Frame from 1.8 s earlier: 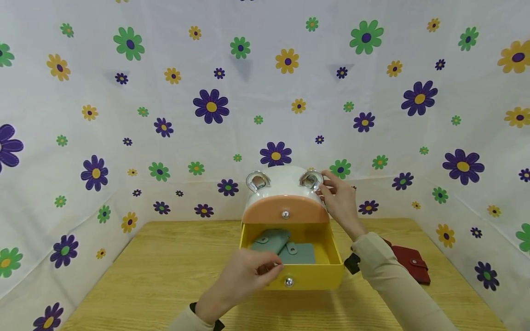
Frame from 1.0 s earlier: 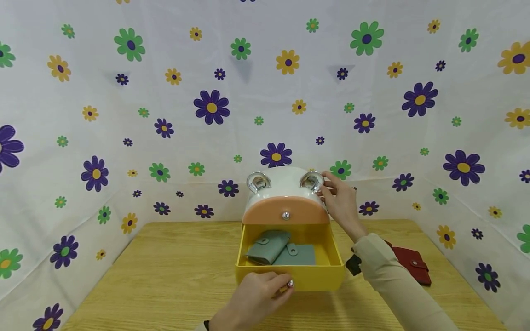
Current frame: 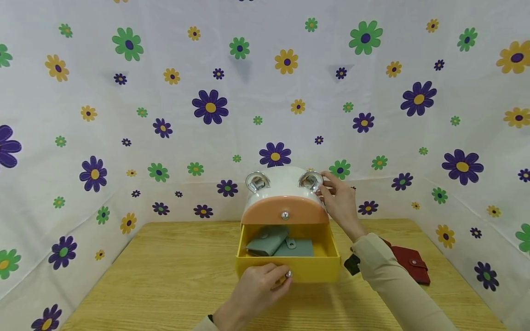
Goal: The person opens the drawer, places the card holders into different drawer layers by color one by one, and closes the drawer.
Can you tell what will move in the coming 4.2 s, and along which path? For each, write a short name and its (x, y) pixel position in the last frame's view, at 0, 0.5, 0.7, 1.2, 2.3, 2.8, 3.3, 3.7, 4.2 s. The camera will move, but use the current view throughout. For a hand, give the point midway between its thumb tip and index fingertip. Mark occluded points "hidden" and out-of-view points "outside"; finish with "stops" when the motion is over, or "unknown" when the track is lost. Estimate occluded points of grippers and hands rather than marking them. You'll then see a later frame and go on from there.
yellow drawer: (288, 266) (288, 254) (288, 249) (287, 241) (286, 235) stops
left hand: (282, 271) (282, 258) (282, 252) (281, 243) (280, 236) (279, 237) (276, 235) (265, 221) (246, 196)
right hand: (308, 178) (308, 178) (308, 178) (308, 179) (308, 179) (309, 178) (309, 178) (312, 188) (314, 203)

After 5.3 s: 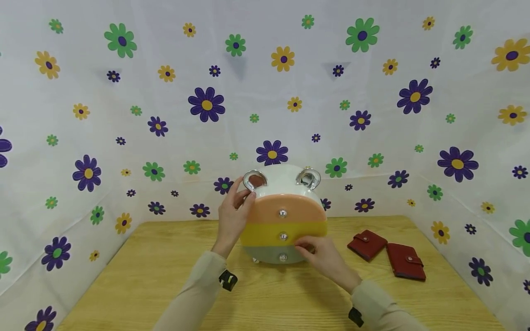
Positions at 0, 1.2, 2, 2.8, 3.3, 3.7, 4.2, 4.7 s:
gray-green drawer: (283, 255) (282, 254) (283, 259) (284, 267) (285, 271) (286, 275) (286, 279) (286, 280)
right hand: (284, 243) (273, 252) (273, 260) (274, 271) (274, 278) (274, 284) (274, 292) (274, 293)

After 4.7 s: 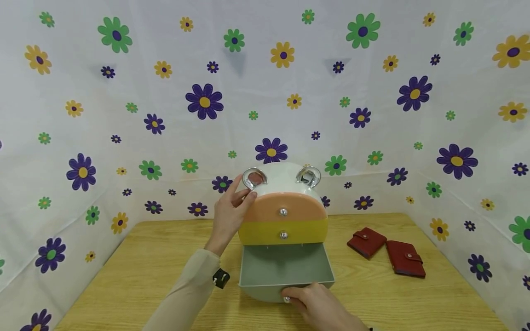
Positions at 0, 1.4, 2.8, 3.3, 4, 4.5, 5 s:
red card holder: (406, 259) (406, 259) (403, 256) (403, 253) (388, 234) (370, 232) (352, 229)
right hand: (275, 292) (342, 234) (377, 249) (384, 250) (369, 233) (351, 230) (336, 225)

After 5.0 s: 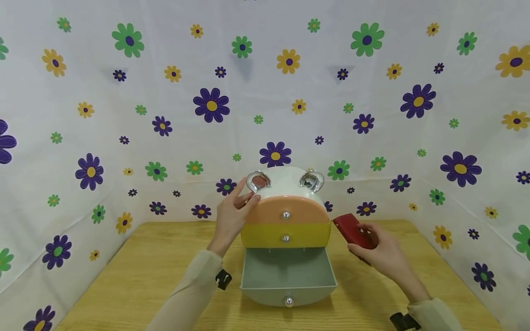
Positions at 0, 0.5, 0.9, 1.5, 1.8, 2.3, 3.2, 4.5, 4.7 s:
red card holder: (354, 234) (345, 237) (332, 252) (308, 265) (295, 268) (292, 274) stops
right hand: (338, 230) (330, 235) (319, 250) (296, 260) (286, 263) (278, 262) (300, 252) (341, 245) (342, 249)

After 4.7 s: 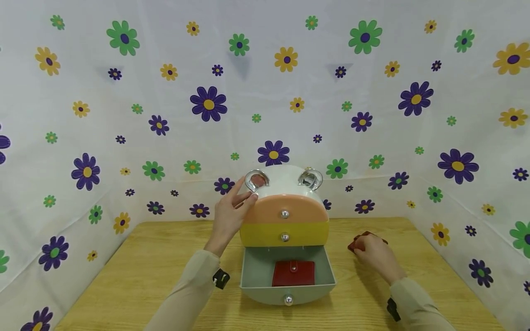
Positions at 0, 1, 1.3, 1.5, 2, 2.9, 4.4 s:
red card holder: (366, 245) (366, 243) (366, 244) (368, 243) (366, 244) (360, 241) (353, 246)
right hand: (341, 245) (342, 248) (347, 244) stops

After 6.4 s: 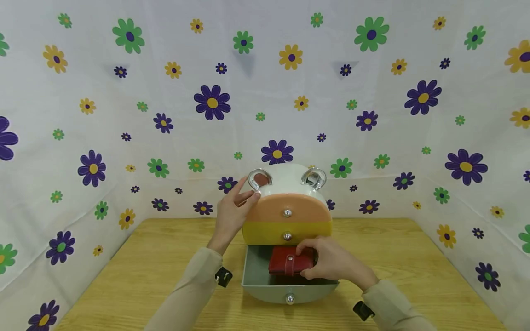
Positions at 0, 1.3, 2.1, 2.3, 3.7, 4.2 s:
red card holder: (291, 262) (283, 272) stops
right hand: (290, 259) (281, 259) (282, 259) (280, 266) (277, 298) (277, 290)

